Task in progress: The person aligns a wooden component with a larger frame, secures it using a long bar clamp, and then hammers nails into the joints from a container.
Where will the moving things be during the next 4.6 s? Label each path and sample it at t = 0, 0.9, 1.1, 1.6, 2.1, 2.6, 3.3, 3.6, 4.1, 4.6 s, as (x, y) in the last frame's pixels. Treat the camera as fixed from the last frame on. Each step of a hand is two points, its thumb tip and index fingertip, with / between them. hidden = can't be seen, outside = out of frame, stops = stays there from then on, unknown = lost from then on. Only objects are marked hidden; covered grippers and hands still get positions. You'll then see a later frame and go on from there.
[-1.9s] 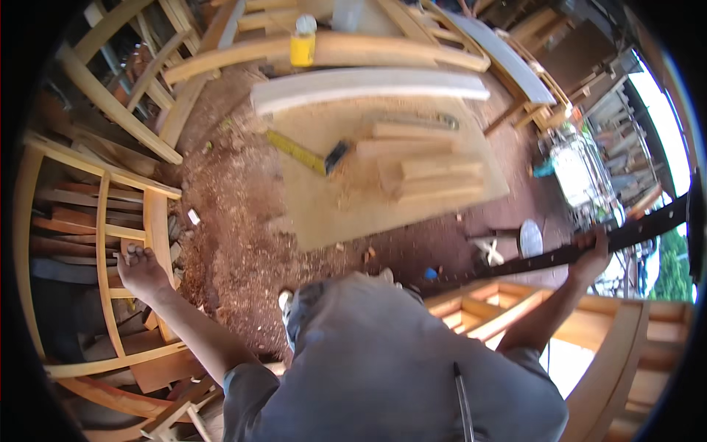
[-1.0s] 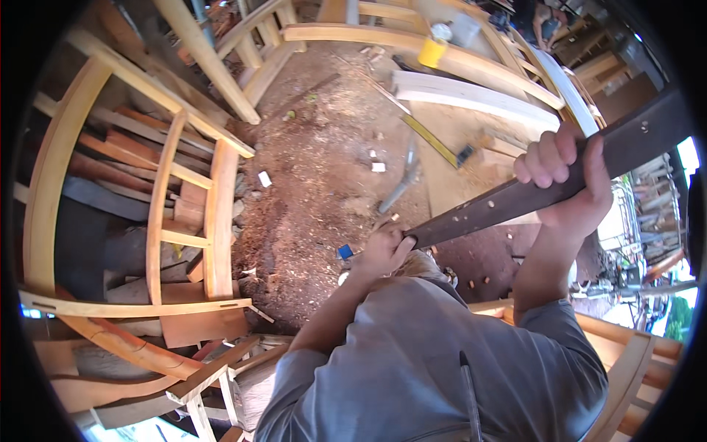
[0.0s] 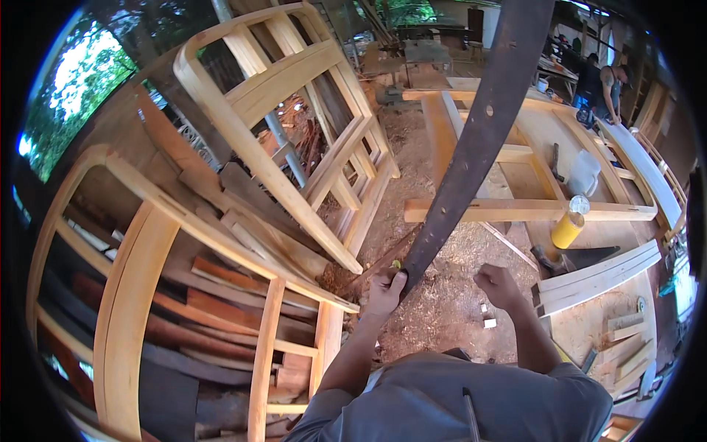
long metal bar clamp: (492, 116) (363, 102) (367, 97) (403, 103) (428, 118) (464, 115) (523, 128) (527, 135) stops
left hand: (401, 268)/(397, 283) (364, 122)/(378, 139) (370, 110)/(382, 125) (405, 102)/(406, 114) (436, 104)/(436, 107) (482, 97)/(478, 101) (552, 138)/(550, 138) (555, 144)/(555, 144) (556, 143)/(555, 144) (547, 147)/(546, 149)
right hand: (475, 275)/(481, 276) (449, 319)/(446, 320) (442, 300)/(441, 302) (390, 278)/(400, 300) (372, 218)/(395, 239) (362, 189)/(373, 197) (411, 132)/(411, 140) (416, 140)/(417, 148) (422, 139)/(425, 145) (415, 136)/(417, 142)

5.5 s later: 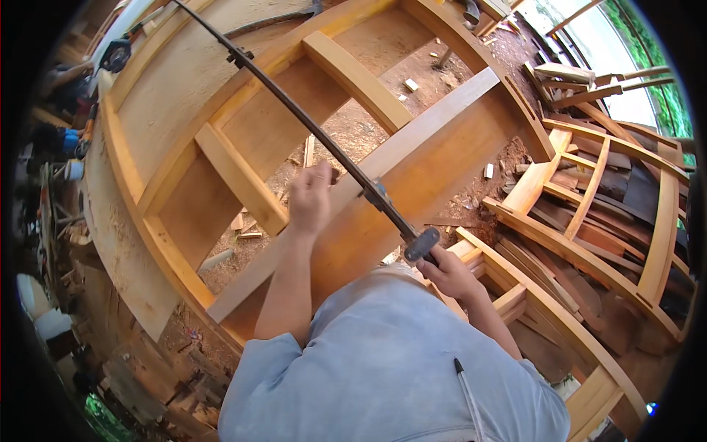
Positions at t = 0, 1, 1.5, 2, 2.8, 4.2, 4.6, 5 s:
long metal bar clamp: (271, 85) (280, 97) (286, 102) (275, 104) (279, 105) (268, 101) (271, 90) (276, 88)
left hand: (321, 153)/(334, 177) (355, 148)/(348, 163) (362, 150)/(348, 163) (393, 187)/(396, 201) (395, 192)/(399, 195) (393, 200)/(394, 208) (325, 146)/(319, 161) (336, 127)/(342, 140)
right hand: (421, 262)/(417, 256) (437, 242)/(439, 234) (447, 250)/(458, 251) (418, 301)/(412, 298) (443, 248)/(402, 269) (404, 247)/(413, 220) (403, 243)/(406, 235) (410, 243)/(414, 242)

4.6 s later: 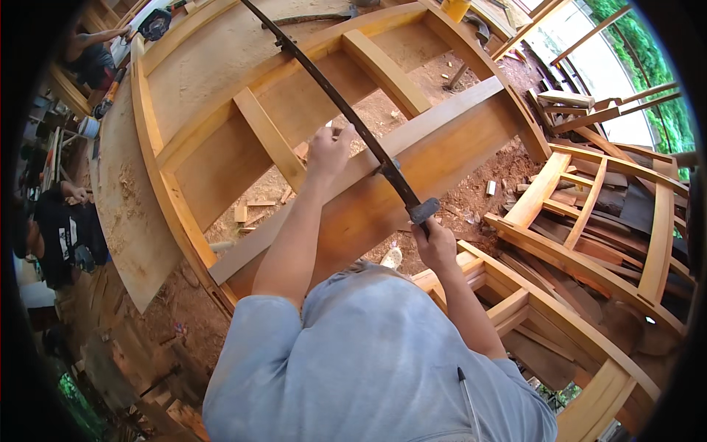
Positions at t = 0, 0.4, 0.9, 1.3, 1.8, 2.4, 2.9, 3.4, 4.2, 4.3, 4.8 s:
long metal bar clamp: (312, 71) (316, 70) (310, 65) (305, 66) (313, 62) (324, 75) (324, 80) (320, 78) (294, 73) (317, 68) (310, 70)
left hand: (354, 123)/(344, 140) (365, 110)/(368, 124) (373, 117)/(373, 136) (370, 119)/(372, 137) (380, 113)/(378, 138) (363, 183)/(357, 169) (351, 213)/(343, 201) (334, 278)/(331, 281) (318, 320)/(321, 325) (311, 306)/(309, 308) (298, 314)/(304, 313)
right hand: (415, 225)/(419, 219) (423, 226)/(425, 226) (423, 230)/(425, 227) (425, 224)/(425, 222) (431, 220)/(429, 216) (427, 225)/(429, 227) (428, 225)/(430, 225) (419, 227)/(422, 221) (409, 228)/(414, 219) (418, 226)/(421, 219) (416, 226)/(418, 218)

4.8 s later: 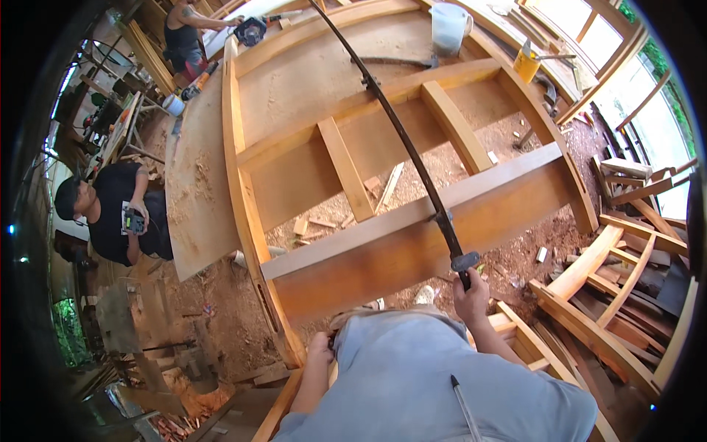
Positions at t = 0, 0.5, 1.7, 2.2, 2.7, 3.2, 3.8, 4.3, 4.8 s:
long metal bar clamp: (390, 113) (399, 117) (390, 102) (395, 103) (400, 101) (396, 99) (395, 100) (396, 100) (410, 108)
black smartphone: hidden hidden (213, 295) (213, 284) (222, 266) (200, 265) (189, 256) (194, 247) (207, 256)
left hand: (328, 330)/(333, 331) (338, 334)/(340, 336) (232, 309)/(237, 288) (220, 295)/(228, 277) (227, 276)/(237, 262) (208, 288)/(216, 256) (198, 271)/(209, 238) (199, 262)/(211, 227) (204, 266)/(214, 252)
right hand: (457, 276)/(461, 269) (461, 278)/(465, 273) (466, 274)/(469, 262) (468, 275)/(472, 270) (471, 276)/(475, 272) (469, 275)/(475, 274) (467, 274)/(473, 270) (468, 273)/(474, 269) (473, 280)/(478, 274)

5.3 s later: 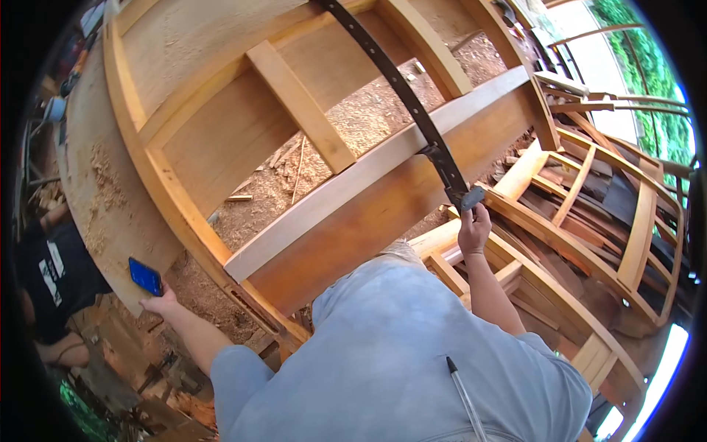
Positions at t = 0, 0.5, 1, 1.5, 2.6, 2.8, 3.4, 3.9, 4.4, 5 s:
long metal bar clamp: (373, 52) (353, 43) (342, 36) (351, 43) (352, 46) (357, 47) (348, 43) (348, 44) (360, 49) (364, 50)
black smartphone: (146, 276) (110, 257) stops
left hand: (138, 297)/(143, 284) (141, 297)/(146, 294) (479, 186)/(470, 178) (472, 199)/(465, 199) (475, 203)/(469, 203) (476, 203)/(470, 202) (476, 204)/(469, 203) (476, 202)/(469, 201) (480, 202)/(472, 202) (482, 206)/(473, 205)
right hand: (462, 205)/(465, 202) (458, 223)/(459, 213) (456, 216)/(456, 207) (451, 224)/(448, 219) (440, 236)/(436, 251) (462, 249)/(458, 267) (462, 249)/(473, 231) (452, 232)/(464, 216) (444, 229)/(439, 230) (495, 229)/(496, 222)

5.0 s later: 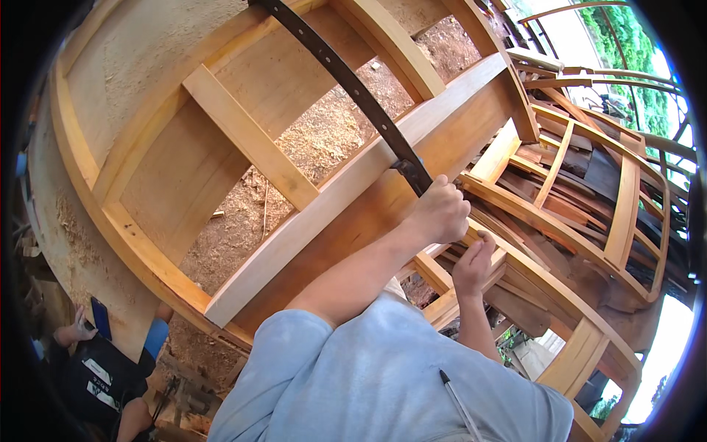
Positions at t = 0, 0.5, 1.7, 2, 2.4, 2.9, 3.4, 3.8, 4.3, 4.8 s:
long metal bar clamp: (320, 51) (315, 65) (327, 61) (301, 26) (306, 33) (310, 39) (316, 39) (313, 40) (315, 42) (314, 35)
left hand: (462, 216)/(452, 214) (458, 215)/(450, 215) (244, 310)/(229, 293) (266, 290)/(246, 285) (276, 275)/(251, 267) (308, 236)/(278, 220) (289, 214)/(262, 210) (287, 213)/(258, 210) (302, 208)/(274, 206) (367, 201)/(350, 196)
right hand: (477, 236)/(478, 227) (466, 202)/(461, 194) (448, 221)/(454, 212) (451, 214)/(458, 210) (441, 208)/(452, 208) (422, 223)/(433, 215) (417, 227)/(423, 219) (413, 230)/(417, 220) (416, 224)/(422, 218) (438, 193)/(430, 193)

